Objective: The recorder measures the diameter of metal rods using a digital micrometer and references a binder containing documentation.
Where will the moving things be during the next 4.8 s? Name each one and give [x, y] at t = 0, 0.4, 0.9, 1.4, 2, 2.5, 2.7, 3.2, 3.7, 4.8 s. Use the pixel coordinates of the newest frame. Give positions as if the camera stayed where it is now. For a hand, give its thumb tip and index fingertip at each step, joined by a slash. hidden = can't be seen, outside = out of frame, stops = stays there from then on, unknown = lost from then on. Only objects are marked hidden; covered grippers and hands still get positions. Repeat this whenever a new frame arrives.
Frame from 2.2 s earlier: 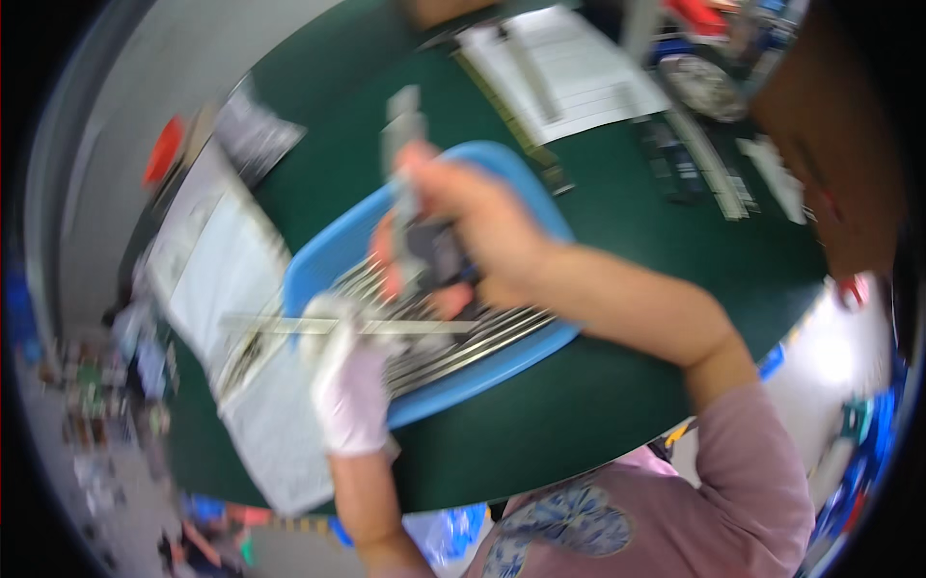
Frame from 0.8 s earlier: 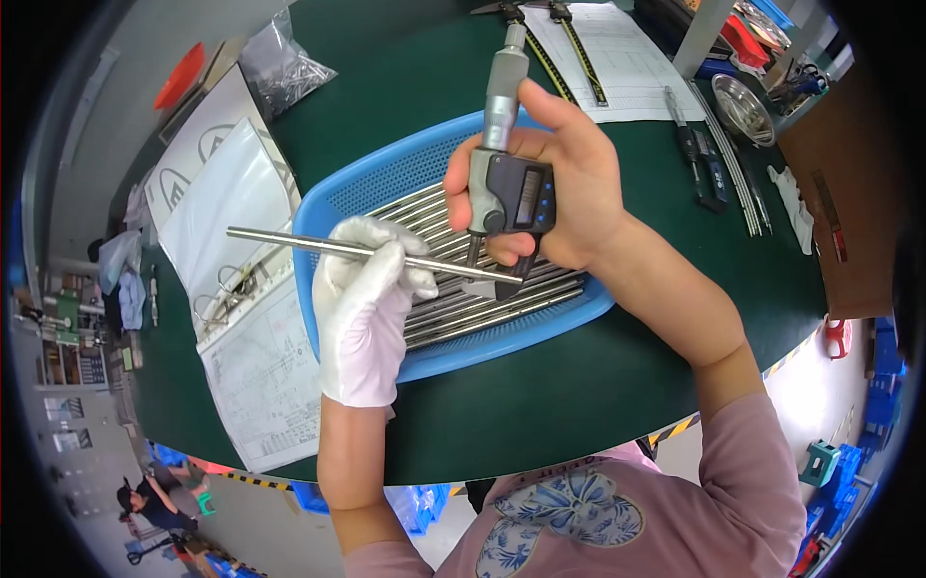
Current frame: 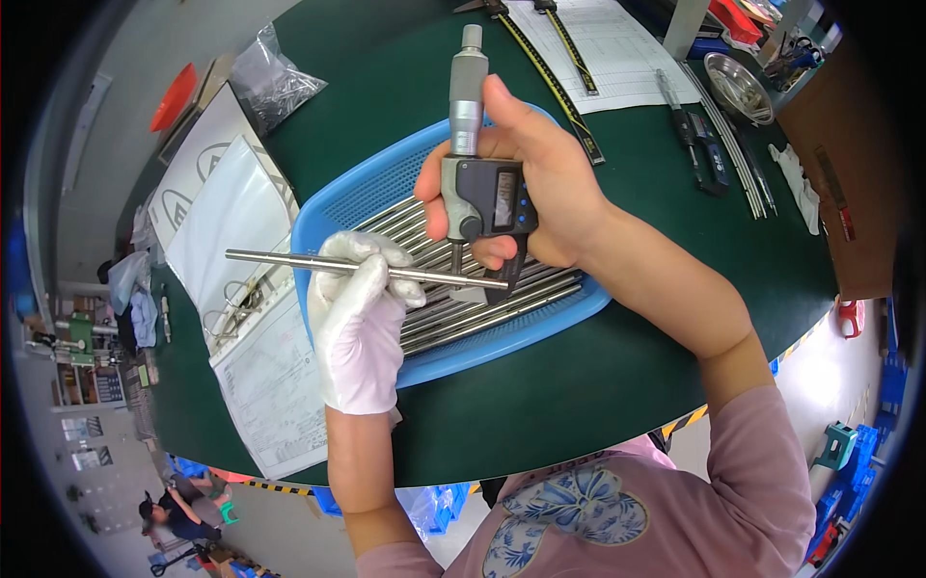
grey digital micrometer: [477, 185] [476, 192] [410, 188] [422, 112] [446, 135] [452, 137] [455, 139] [453, 139] [488, 143] [484, 189]
steel rod: [365, 269] [354, 278] hidden hidden [261, 251] [273, 240] [280, 270] [284, 293] [384, 239] [415, 280]
left hand: [372, 261]/[367, 248] [359, 268]/[356, 256] [312, 263]/[327, 253] [243, 261]/[269, 255] [284, 261]/[275, 241] [253, 278]/[252, 231] [273, 281]/[246, 200] [226, 244]/[234, 271] [329, 216]/[365, 231] [419, 250]/[412, 277]
right hand: [496, 77]/[429, 198] [485, 90]/[424, 204] [431, 100]/[380, 203] [466, 66]/[408, 106] [475, 72]/[425, 142] [476, 75]/[428, 141] [477, 78]/[431, 144] [473, 78]/[429, 143] [519, 65]/[444, 134] [500, 85]/[435, 194]

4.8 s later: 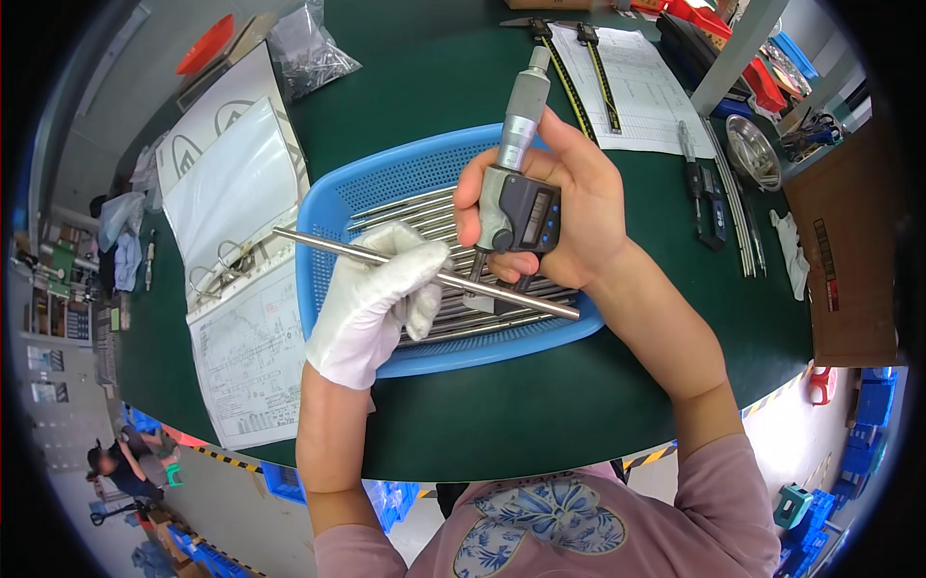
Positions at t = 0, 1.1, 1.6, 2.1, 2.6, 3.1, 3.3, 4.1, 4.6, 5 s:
steel rod: [425, 272] [427, 277] [416, 273] [420, 277] [413, 272] [401, 270] [401, 268] [393, 267] [386, 266] [384, 266]
left hand: [436, 243]/[423, 268] [436, 252]/[438, 267] [429, 251]/[438, 262] [429, 255]/[445, 267] [421, 249]/[440, 260] [407, 245]/[425, 260] [410, 246]/[426, 259] [393, 249]/[409, 251] [379, 242]/[405, 254] [375, 243]/[401, 254]
right hand: [547, 106]/[465, 192] [543, 99]/[456, 210] [549, 105]/[453, 201] [541, 107]/[451, 205] [541, 103]/[462, 209] [544, 106]/[457, 204] [539, 104]/[465, 209] [541, 101]/[463, 212] [542, 106]/[454, 207] [539, 102]/[460, 213]

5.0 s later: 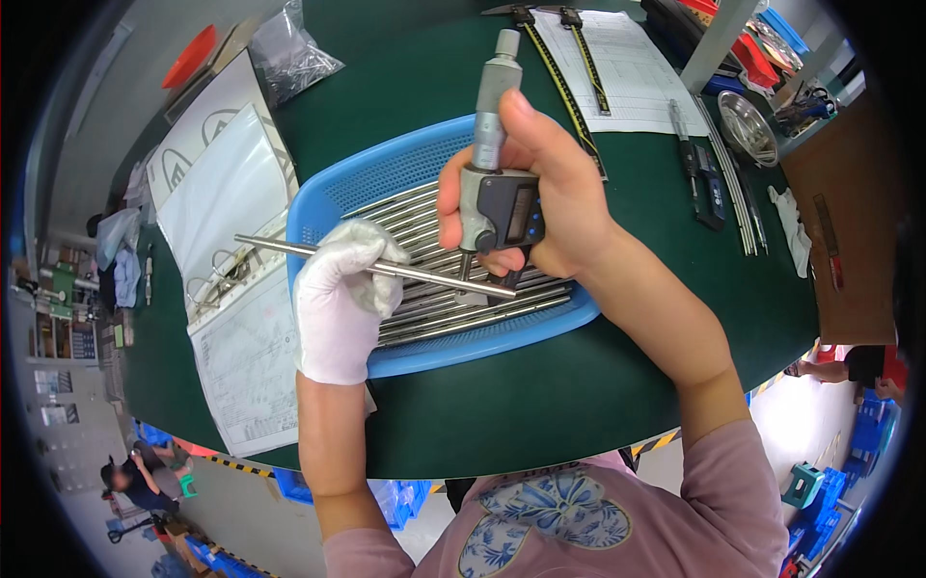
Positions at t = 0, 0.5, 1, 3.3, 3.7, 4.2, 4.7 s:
grey digital micrometer: [492, 195] [490, 198] [490, 199] [488, 198] [490, 196] [492, 197] [511, 180]
steel rod: [373, 264] [362, 264] [363, 264] [337, 265] [341, 262] [338, 262] [322, 257]
left hand: [363, 242]/[390, 251] [353, 240]/[377, 252] [349, 239]/[375, 251] [338, 250]/[362, 254] [337, 249]/[362, 253] [334, 241]/[360, 246] [330, 229]/[350, 238]
right hand: [517, 87]/[444, 206] [521, 92]/[438, 202] [515, 91]/[440, 208] [515, 89]/[439, 204] [508, 89]/[443, 207] [511, 92]/[443, 206] [558, 79]/[458, 174]

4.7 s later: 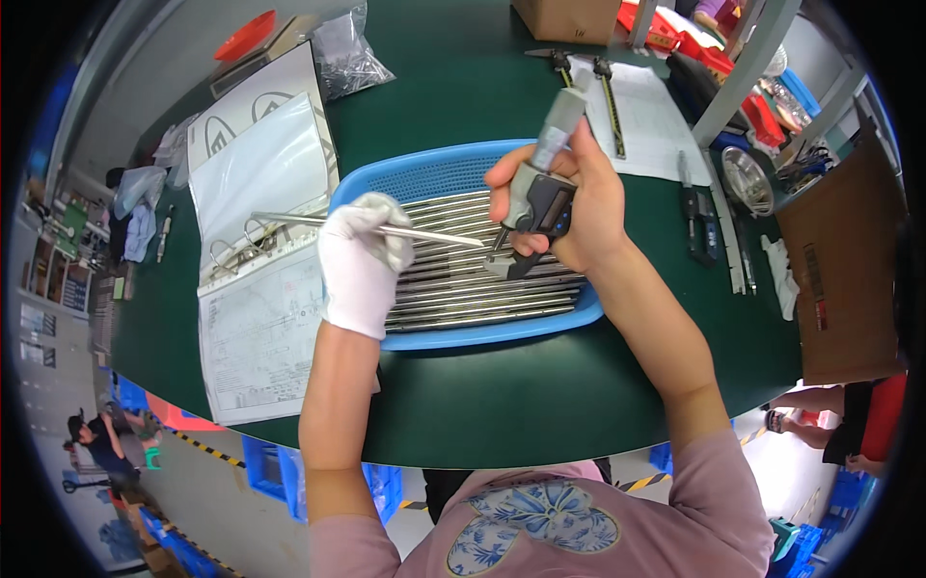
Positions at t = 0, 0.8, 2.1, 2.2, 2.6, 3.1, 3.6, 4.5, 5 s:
grey digital micrometer: [540, 188] [450, 450] [432, 389] [456, 253] [538, 165] [592, 152] [641, 145] [531, 163] [535, 168]
steel rod: [366, 228] [345, 213] [411, 182] [402, 184] [382, 185] [404, 189] stops
left hand: [375, 209]/[391, 219] [370, 194]/[389, 197] [415, 167]/[445, 182] [412, 166]/[440, 180] [417, 169]/[445, 174] [443, 238]/[444, 224] [432, 226]/[430, 218] [411, 184]/[440, 196] [429, 195]/[448, 211]
right hand: [585, 115]/[499, 176] outside [460, 354]/[450, 322] [492, 265]/[467, 255] [564, 147]/[521, 139] [619, 133]/[566, 119] [672, 123]/[608, 106] [579, 98]/[503, 142] [580, 97]/[497, 149]

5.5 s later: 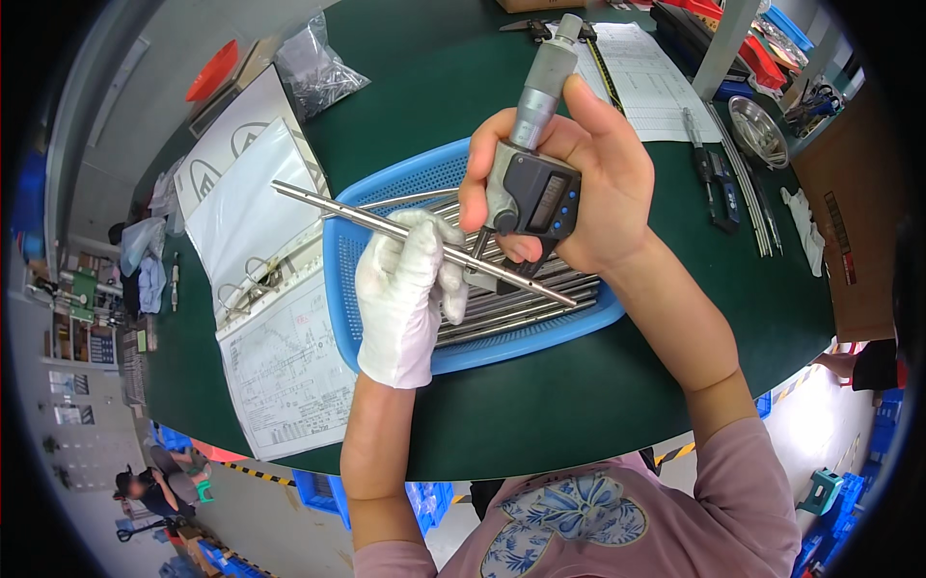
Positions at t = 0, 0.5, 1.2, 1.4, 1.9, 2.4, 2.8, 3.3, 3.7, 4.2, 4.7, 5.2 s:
grey digital micrometer: [530, 175] [526, 180] [515, 181] [514, 181] [519, 185] stops
steel rod: [425, 243] [425, 245] [425, 247] [427, 249] [422, 245] [418, 246] [417, 245] [410, 246] [409, 245] [401, 246] [397, 250] [394, 254]
right hand: [581, 73]/[477, 164] [575, 77]/[476, 165] [556, 78]/[460, 174] [560, 82]/[459, 172] [554, 84]/[465, 174] [566, 81]/[463, 175] [558, 79]/[468, 176] [555, 87]/[466, 172] [552, 84]/[465, 180] [552, 82]/[466, 179] [550, 85]/[462, 184] [540, 80]/[466, 186]

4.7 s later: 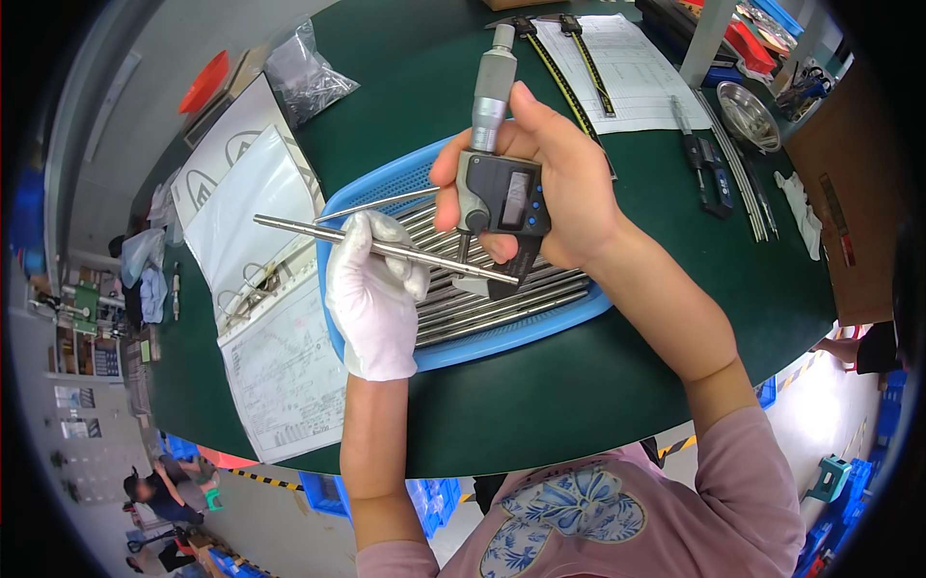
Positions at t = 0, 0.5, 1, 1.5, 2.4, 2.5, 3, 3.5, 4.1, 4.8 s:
grey digital micrometer: [493, 181] [495, 183] [495, 187] [490, 189] [492, 190] [493, 189] [582, 86] [565, 107] [490, 183] [412, 223]
steel rod: [385, 249] [382, 252] [377, 254] [377, 255] [376, 255] [377, 254] [337, 230] [386, 238] [339, 247] [281, 229]
left hand: [352, 219]/[383, 240] [347, 224]/[378, 240] [343, 222]/[374, 246] [341, 221]/[371, 244] [341, 222]/[370, 244] [341, 221]/[370, 243] [320, 218]/[360, 199] [376, 228]/[378, 183] [318, 222]/[277, 180] [240, 240]/[263, 234]
right hand: [523, 78]/[442, 181] [512, 75]/[447, 183] [521, 79]/[443, 186] [510, 81]/[444, 194] [517, 73]/[446, 192] [513, 75]/[447, 195] [645, 17]/[539, 62] [618, 27]/[519, 83] [476, 128]/[449, 186] [400, 272]/[407, 252]

